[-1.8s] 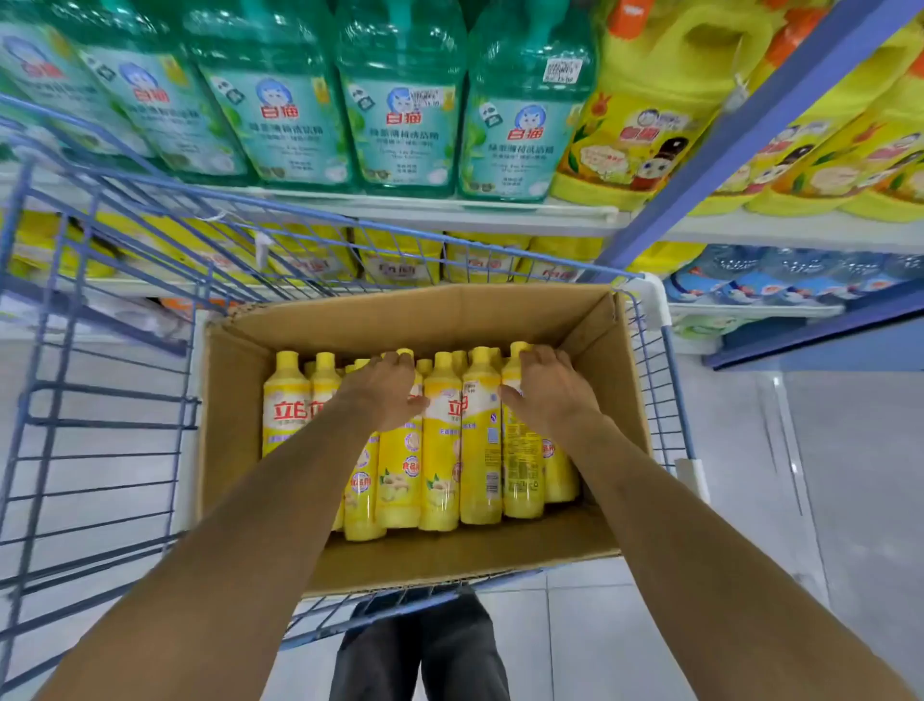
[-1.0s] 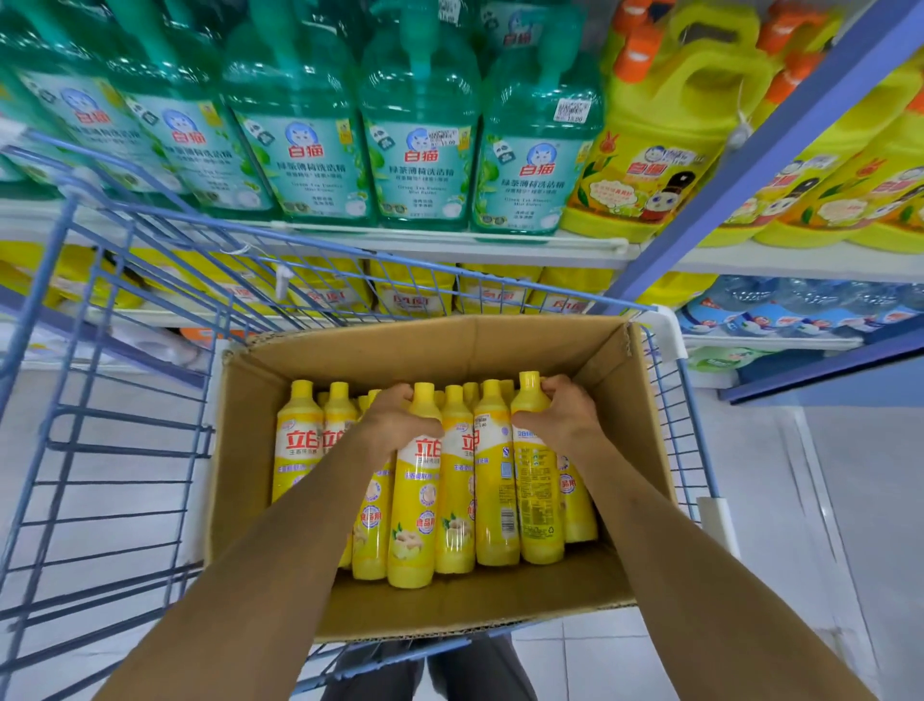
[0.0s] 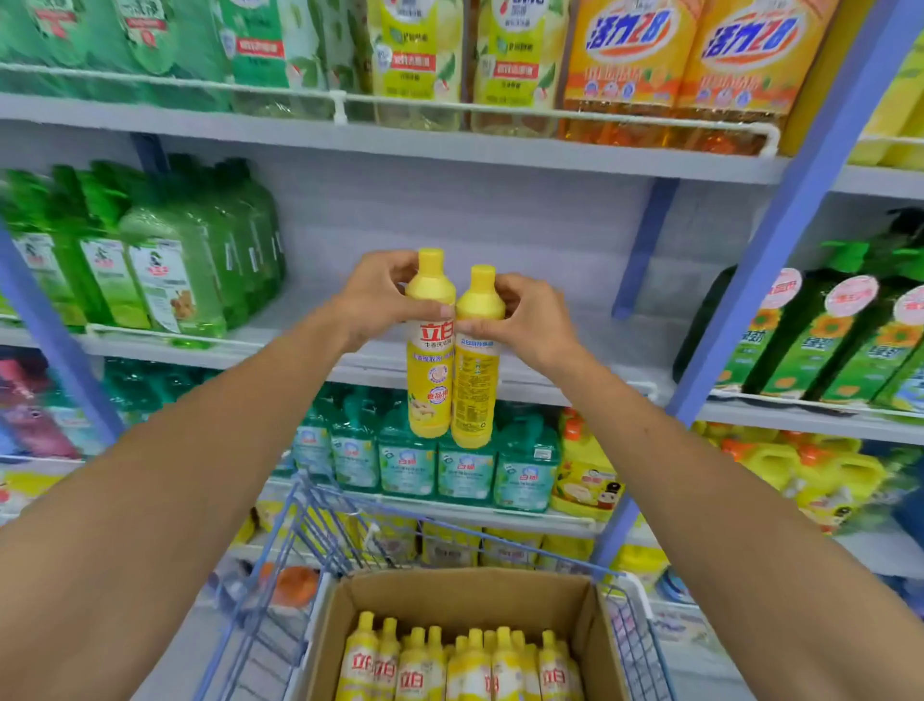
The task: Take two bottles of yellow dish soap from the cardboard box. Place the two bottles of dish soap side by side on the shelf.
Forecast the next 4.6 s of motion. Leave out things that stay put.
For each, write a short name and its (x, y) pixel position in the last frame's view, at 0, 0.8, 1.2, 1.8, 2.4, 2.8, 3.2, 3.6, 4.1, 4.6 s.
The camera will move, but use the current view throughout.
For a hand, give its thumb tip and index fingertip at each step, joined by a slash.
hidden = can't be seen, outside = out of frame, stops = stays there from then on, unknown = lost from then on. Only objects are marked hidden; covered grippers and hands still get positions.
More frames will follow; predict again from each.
yellow dish soap bottle: (430, 347) (392, 274) (403, 282) (404, 284) (404, 285) (405, 285) (405, 285) (416, 273) (425, 252) (430, 247)
yellow dish soap bottle: (476, 360) (426, 279) (435, 281) (438, 283) (439, 285) (440, 286) (441, 287) (450, 275) (454, 255) (458, 249)
left hand: (446, 317)/(436, 284) (413, 257)/(406, 234) (418, 307)/(410, 279) (418, 324)/(407, 299) (419, 325)/(408, 301) (418, 326)/(409, 303) (415, 328)/(402, 310) (425, 320)/(413, 301) (432, 301)/(423, 288) (434, 297)/(428, 279)
right hand: (457, 333)/(477, 301) (414, 256)/(443, 235) (429, 286)/(449, 270) (427, 306)/(443, 288) (419, 308)/(443, 293) (420, 312)/(456, 302) (424, 334)/(446, 316) (432, 322)/(455, 315) (438, 303)/(455, 295) (440, 295)/(460, 289)

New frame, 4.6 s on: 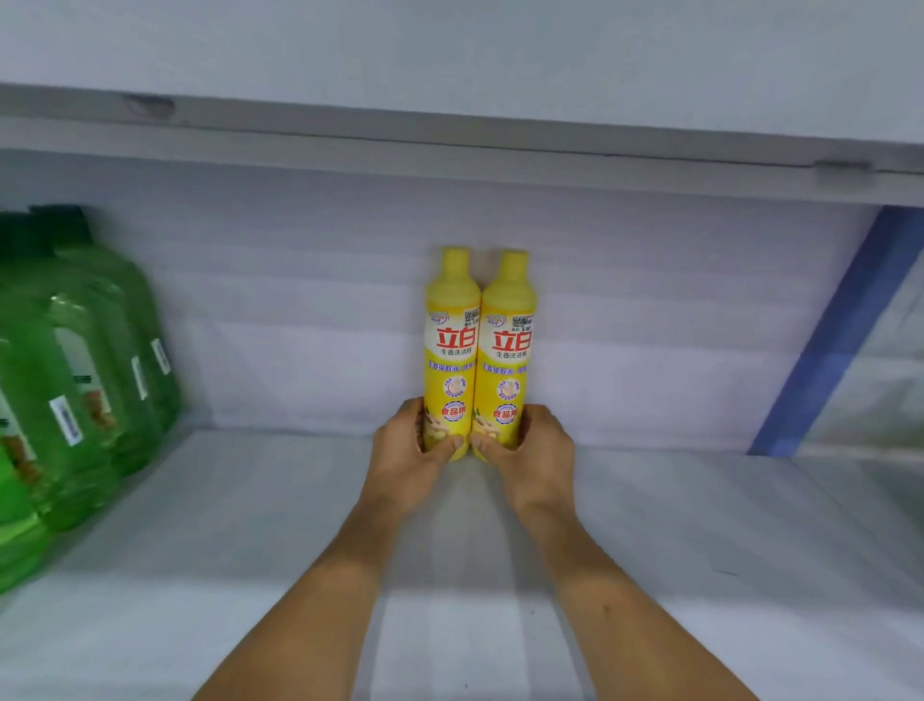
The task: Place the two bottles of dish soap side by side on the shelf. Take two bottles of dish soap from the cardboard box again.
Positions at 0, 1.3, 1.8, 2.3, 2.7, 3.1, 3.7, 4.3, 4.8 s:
left hand: (460, 442)/(446, 408) (463, 446)/(439, 412) (464, 485)/(438, 448) outside/(392, 541) unknown
right hand: (471, 438)/(504, 420) (470, 440)/(506, 423) (507, 478)/(538, 436) outside/(538, 556) unknown

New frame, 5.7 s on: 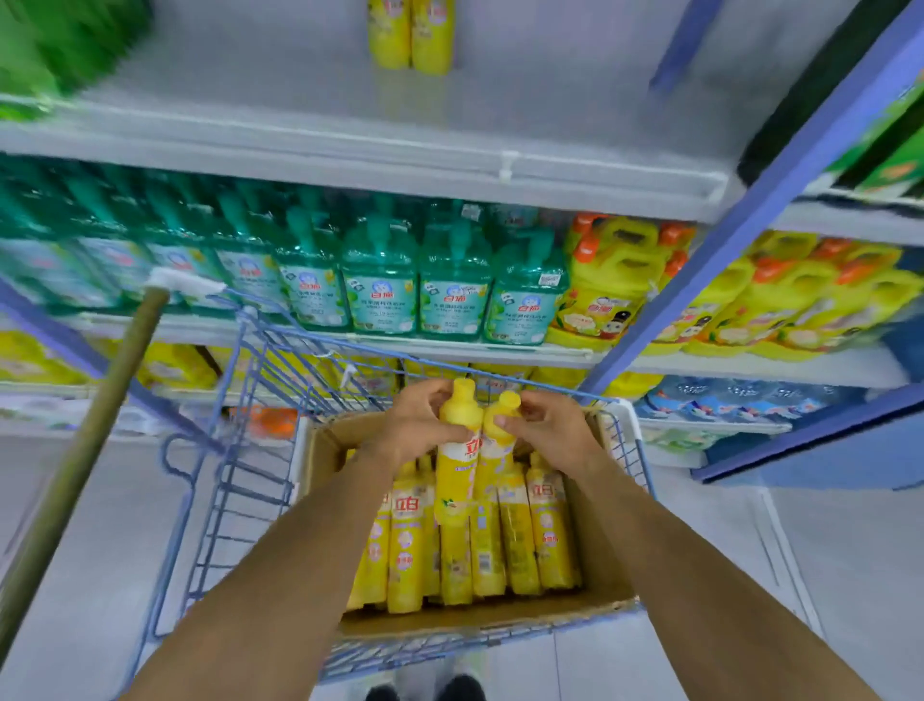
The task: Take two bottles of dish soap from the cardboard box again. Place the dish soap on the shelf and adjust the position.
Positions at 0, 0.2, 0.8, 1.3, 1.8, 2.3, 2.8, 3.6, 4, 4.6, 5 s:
yellow dish soap bottle: (458, 454) (452, 438) outside outside outside outside outside outside outside outside outside
yellow dish soap bottle: (494, 452) (495, 440) outside outside outside outside outside outside outside outside outside
left hand: (472, 443)/(462, 399) (467, 405)/(461, 363) outside outside outside (392, 43)/outside (389, 54)/(367, 18) (390, 56)/(365, 28) (395, 33)/(376, 15) (399, 47)/(378, 7) (398, 43)/(379, 7)
right hand: (500, 421)/(505, 415) (503, 377)/(520, 390) outside outside outside outside (409, 33)/outside (401, 75)/(430, 59) (401, 58)/(431, 53) (405, 55)/(438, 50) (405, 46)/(437, 39)

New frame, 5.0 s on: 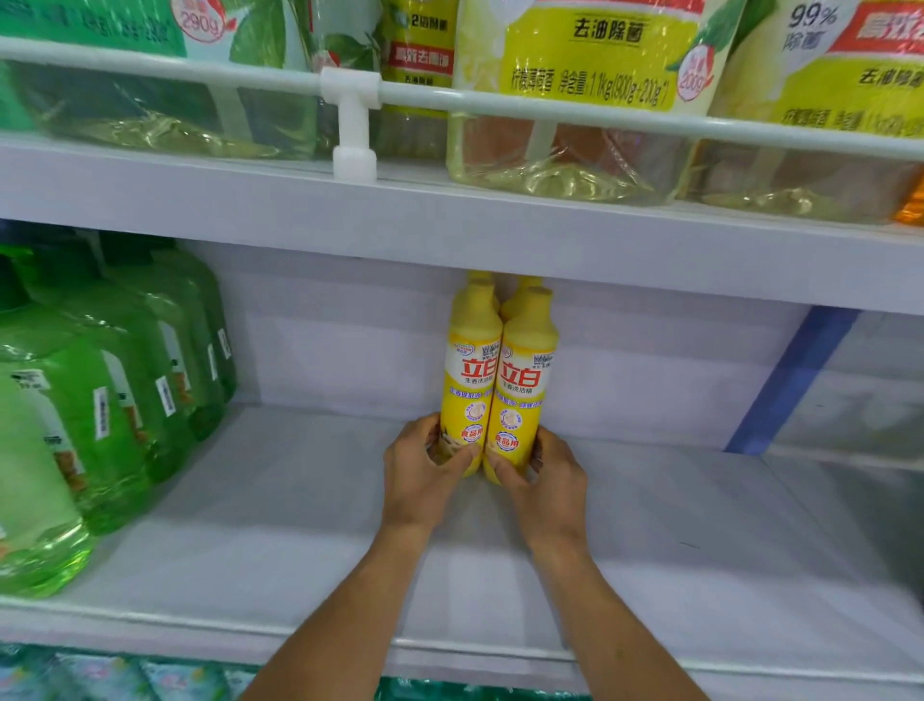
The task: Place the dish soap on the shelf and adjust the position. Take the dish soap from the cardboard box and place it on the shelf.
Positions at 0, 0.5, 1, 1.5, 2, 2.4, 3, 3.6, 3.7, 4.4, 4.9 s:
yellow dish soap bottle: (469, 380) (469, 378) (469, 377) (469, 313) stops
yellow dish soap bottle: (521, 386) (519, 386) (520, 385) (516, 322) stops
left hand: (479, 448)/(462, 419) (479, 449)/(462, 420) (474, 455)/(457, 428) (460, 534)/(435, 470) outside outside outside outside outside outside outside
right hand: (487, 453)/(515, 432) (488, 453)/(513, 431) (486, 453)/(511, 433) (518, 533)/(544, 467) outside outside outside outside outside outside outside

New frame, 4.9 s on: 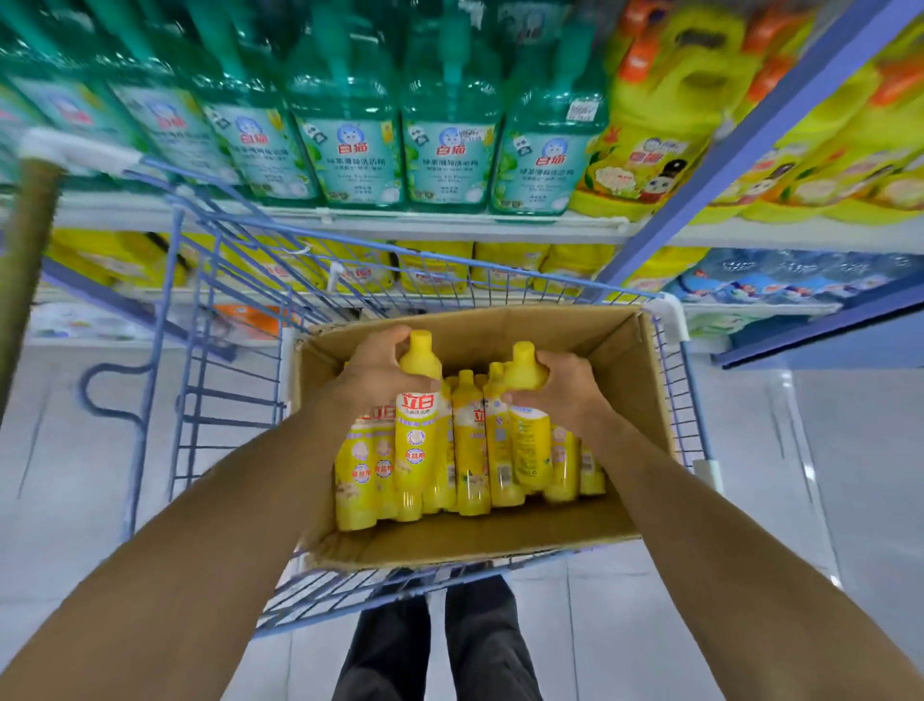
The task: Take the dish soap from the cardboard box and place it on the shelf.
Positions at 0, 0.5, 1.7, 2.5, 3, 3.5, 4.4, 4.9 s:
yellow dish soap bottle: (416, 426) (358, 170) hidden outside outside outside outside outside
yellow dish soap bottle: (528, 419) (517, 203) outside outside outside outside outside outside
left hand: (443, 389)/(411, 347) (429, 90)/(363, 19) unknown
right hand: (502, 397)/(524, 381) (474, 141)/(525, 89) outside outside outside outside outside outside

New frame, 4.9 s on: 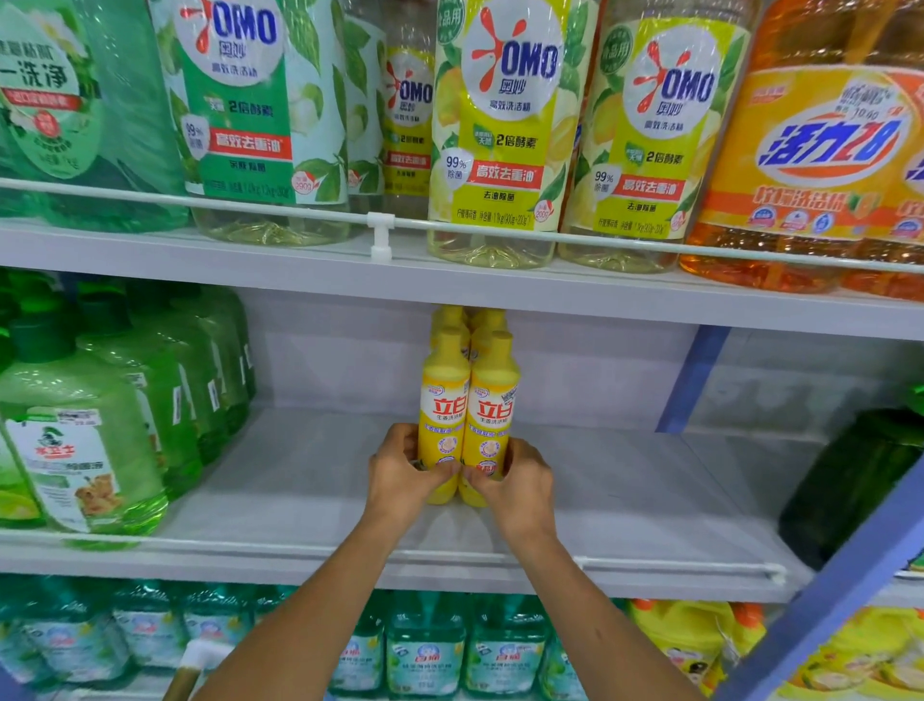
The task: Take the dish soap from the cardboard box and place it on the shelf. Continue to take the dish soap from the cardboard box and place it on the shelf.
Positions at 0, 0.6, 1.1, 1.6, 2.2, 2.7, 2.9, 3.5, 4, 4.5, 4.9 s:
yellow dish soap bottle: (442, 418) (442, 402) (443, 398) (443, 399) (443, 398) (443, 401) (443, 401) (443, 401) (443, 401) hidden hidden
yellow dish soap bottle: (489, 421) (485, 406) (486, 402) (486, 401) (486, 400) (486, 404) (486, 404) (486, 404) (486, 404) hidden hidden
left hand: (458, 467)/(431, 440) (458, 446)/(433, 425) (455, 443)/(433, 419) (452, 442)/(432, 423) (454, 442)/(432, 423) (454, 491)/(437, 452) (473, 543)/(452, 481) outside/(402, 652) outside outside outside
right hand: (459, 467)/(493, 456) (456, 447)/(489, 436) (460, 446)/(487, 433) (462, 448)/(486, 433) (462, 449)/(486, 433) (496, 483)/(520, 442) (515, 531)/(535, 468) outside/(506, 641) outside outside outside

